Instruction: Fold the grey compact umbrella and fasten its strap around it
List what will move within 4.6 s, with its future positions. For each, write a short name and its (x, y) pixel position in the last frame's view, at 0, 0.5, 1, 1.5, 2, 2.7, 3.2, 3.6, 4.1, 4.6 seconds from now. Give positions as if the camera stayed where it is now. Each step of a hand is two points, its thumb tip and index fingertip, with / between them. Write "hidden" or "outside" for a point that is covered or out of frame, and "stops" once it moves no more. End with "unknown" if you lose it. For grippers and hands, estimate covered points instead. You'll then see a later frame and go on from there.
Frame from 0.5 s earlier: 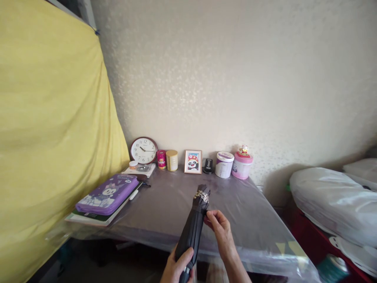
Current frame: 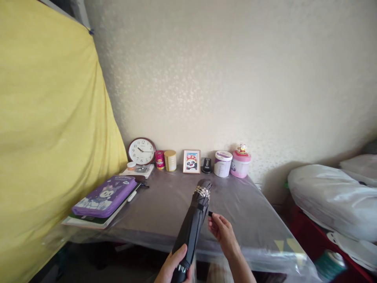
grey compact umbrella: (192, 226) (198, 230) (191, 226) (185, 216) (187, 201) (197, 215) (198, 229) (199, 224) (206, 203) (194, 196)
right hand: (213, 214)/(213, 217) (223, 203)/(221, 205) (211, 212)/(210, 212) (228, 220)/(231, 217) (223, 221)/(221, 219) (217, 229)/(216, 229) (219, 236)/(218, 237) (226, 239)/(225, 240) (232, 228)/(230, 228) (231, 235)/(229, 233)

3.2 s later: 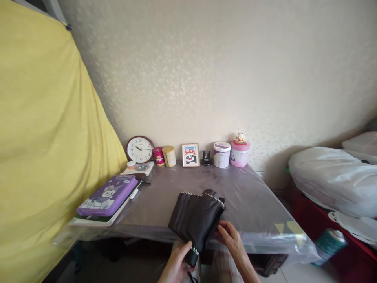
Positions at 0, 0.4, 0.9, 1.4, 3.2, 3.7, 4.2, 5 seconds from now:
grey compact umbrella: (198, 219) (199, 214) (203, 195) (190, 189) (191, 209) (186, 214) (188, 201) (189, 202)
right hand: (219, 225)/(218, 225) (226, 226)/(225, 227) (231, 216)/(230, 216) (230, 222)/(228, 221) (230, 210)/(232, 215) (224, 208)/(230, 199) (212, 185)/(206, 182) (212, 182)/(206, 182)

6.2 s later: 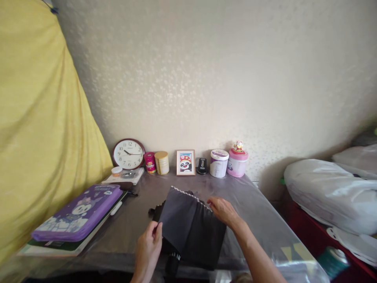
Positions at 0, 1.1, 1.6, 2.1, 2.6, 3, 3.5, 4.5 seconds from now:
grey compact umbrella: (186, 229) (184, 223) (181, 228) (182, 228) (179, 235) (181, 233) (182, 235) (175, 211)
left hand: (160, 224)/(161, 233) (202, 240)/(194, 224) (176, 266)/(167, 255) (178, 256)/(168, 247) (175, 257)/(167, 253) (174, 257)/(167, 254) (176, 265)/(172, 238) (159, 230)/(153, 217)
right hand: (212, 204)/(207, 204) (208, 194)/(206, 194) (204, 192)/(202, 192) (195, 186)/(195, 185) (181, 192)/(180, 192) (174, 196)/(171, 196) (168, 209)/(162, 209) (201, 198)/(202, 200)

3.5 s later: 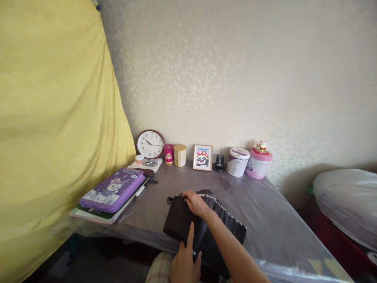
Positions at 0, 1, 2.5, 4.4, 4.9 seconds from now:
grey compact umbrella: (200, 225) (197, 202) (212, 230) (203, 218) (194, 199)
left hand: (195, 251)/(191, 226) (184, 215)/(175, 204) (201, 254)/(200, 236) (178, 227)/(175, 216) (167, 210)/(165, 214)
right hand: (187, 199)/(181, 198) (223, 193)/(222, 196) (209, 181)/(208, 181) (242, 176)/(241, 174) (219, 197)/(224, 200)

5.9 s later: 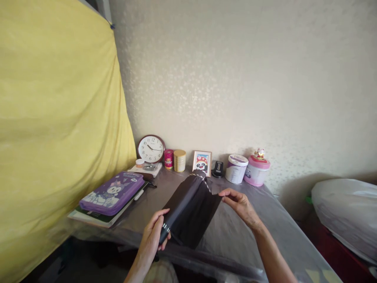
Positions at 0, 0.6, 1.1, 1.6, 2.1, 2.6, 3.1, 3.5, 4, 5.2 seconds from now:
grey compact umbrella: (190, 206) (199, 222) (200, 224) (198, 222) (190, 219) (192, 220) (191, 209) (190, 201) (190, 203) (202, 226)
left hand: (164, 214)/(168, 210) (180, 229)/(185, 228) unknown
right hand: (222, 198)/(220, 196) (214, 184)/(214, 184) (206, 187)/(204, 187) (220, 192)/(213, 186) (204, 210)/(190, 199) (202, 211)/(192, 205) (223, 195)/(223, 199) (217, 204)/(217, 203) (217, 208)/(220, 208) (208, 184)/(206, 185)

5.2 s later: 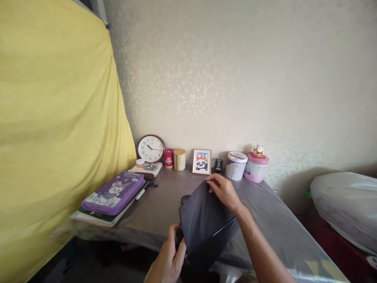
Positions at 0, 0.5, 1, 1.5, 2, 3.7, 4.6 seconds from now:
grey compact umbrella: (203, 222) (207, 229) (209, 239) (194, 203) (190, 196) (205, 228) (193, 203)
right hand: (209, 181)/(207, 182) (208, 193)/(205, 194) (210, 200)/(211, 203) (229, 184)/(225, 190) (217, 196)/(218, 199) (207, 188)/(202, 189) (226, 187)/(224, 192)

